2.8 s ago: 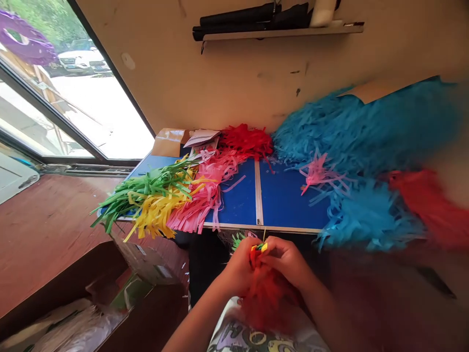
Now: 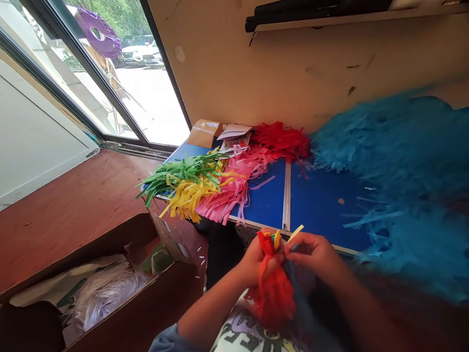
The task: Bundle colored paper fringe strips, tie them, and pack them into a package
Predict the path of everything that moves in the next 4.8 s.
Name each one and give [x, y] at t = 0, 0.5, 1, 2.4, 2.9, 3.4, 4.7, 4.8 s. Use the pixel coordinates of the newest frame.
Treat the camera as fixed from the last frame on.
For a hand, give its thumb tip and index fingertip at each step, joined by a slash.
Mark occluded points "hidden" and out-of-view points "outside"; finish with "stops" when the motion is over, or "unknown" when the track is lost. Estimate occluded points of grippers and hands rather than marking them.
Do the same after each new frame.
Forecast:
multicolored paper fringe bundle: [274, 280] [278, 293] [269, 256] [277, 263] [284, 265] [292, 271] stops
left hand: [288, 255]/[280, 248] [295, 289]/[288, 255] [289, 267]/[296, 243] [288, 257]/[285, 229] [295, 269]/[303, 249] [299, 273]/[317, 251] [295, 278]/[285, 230] [295, 276]/[287, 232]
right hand: [284, 254]/[285, 252] [285, 270]/[292, 271] [297, 283]/[288, 279] [279, 273]/[278, 237] [274, 286]/[270, 243] [281, 268]/[275, 255] unknown

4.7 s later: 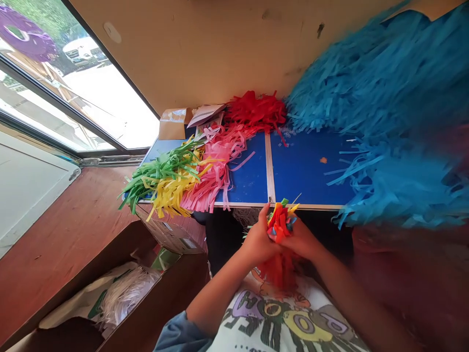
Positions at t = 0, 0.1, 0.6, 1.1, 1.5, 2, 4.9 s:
multicolored paper fringe bundle: [280, 242] [281, 244] [278, 245] [213, 239] [232, 249] [302, 271] hidden
thin white ribbon: hidden hidden hidden [306, 272] [319, 258] [383, 203] hidden
left hand: [285, 247]/[270, 205] [284, 245]/[272, 206] [284, 243]/[274, 211] [223, 241]/[213, 229] [234, 246]/[228, 237] [310, 289]/[309, 249] unknown

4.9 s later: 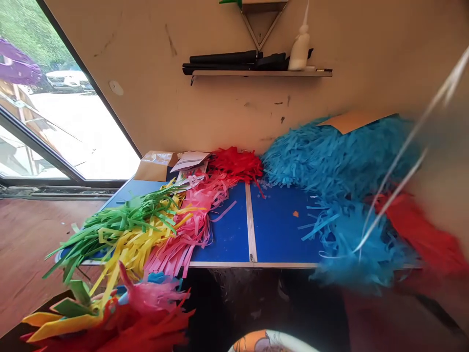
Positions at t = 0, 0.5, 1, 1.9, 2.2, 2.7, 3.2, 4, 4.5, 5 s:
multicolored paper fringe bundle: hidden hidden [182, 311] [172, 338] [206, 312] [209, 315] [219, 306] [215, 319] [202, 322] [207, 315]
thin white ribbon: hidden hidden [308, 200] [319, 206] [320, 205] [315, 207] [314, 214] [292, 205] [297, 206] [288, 200]

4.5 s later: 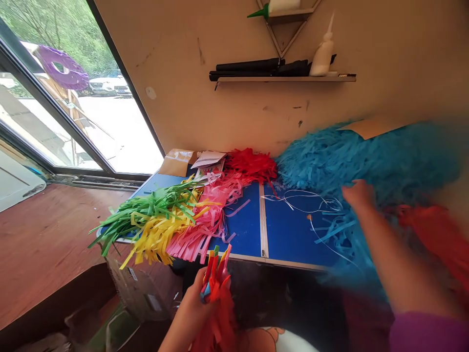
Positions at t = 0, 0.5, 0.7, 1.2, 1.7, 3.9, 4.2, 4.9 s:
multicolored paper fringe bundle: [217, 301] [222, 296] [224, 300] [263, 278] [289, 310] [259, 287] [273, 299] [273, 304]
thin white ribbon: [311, 205] [302, 198] [298, 198] [321, 245] [289, 265] [286, 237] [289, 267] [278, 268]
left hand: [214, 300]/[219, 269] [221, 299]/[223, 271] [226, 297]/[228, 267] [273, 272]/[269, 247] [302, 320]/[295, 280] [273, 287]/[267, 273] [286, 313]/[286, 287] [287, 312]/[288, 279]

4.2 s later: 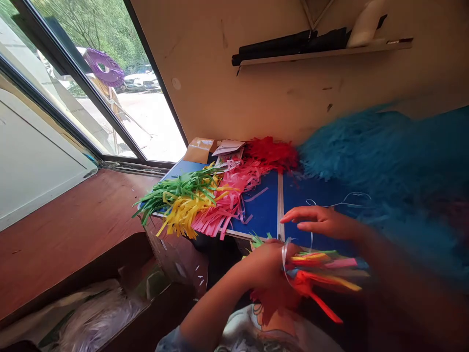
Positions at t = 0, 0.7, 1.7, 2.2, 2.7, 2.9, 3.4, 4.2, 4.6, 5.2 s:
multicolored paper fringe bundle: [287, 274] [287, 278] [289, 297] [285, 290] [282, 284] [283, 275] [287, 263] [273, 252] [273, 259] [273, 277]
thin white ribbon: [308, 235] [299, 240] [295, 264] [292, 262] [290, 252] [290, 248] [295, 230] [324, 218] [330, 216] [306, 244]
left hand: [299, 287]/[301, 265] [300, 287]/[303, 259] [304, 307]/[305, 289] unknown
right hand: [296, 227]/[282, 224] [301, 236]/[303, 240] [292, 258]/[296, 263] [294, 262]/[298, 270] [291, 246]/[295, 255] [292, 241]/[297, 250] [293, 227]/[296, 230] [320, 248]/[318, 239] [289, 266]/[282, 264] [296, 280]/[294, 286]

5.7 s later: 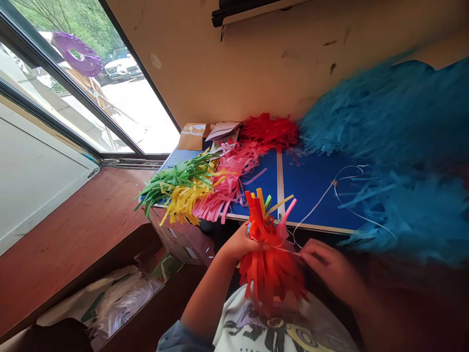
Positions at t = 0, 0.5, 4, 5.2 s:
multicolored paper fringe bundle: [270, 256] hidden [226, 213] hidden
thin white ribbon: [302, 227] [316, 206] hidden hidden
right hand: [300, 252]/[299, 264] [287, 231]/[289, 233] unknown

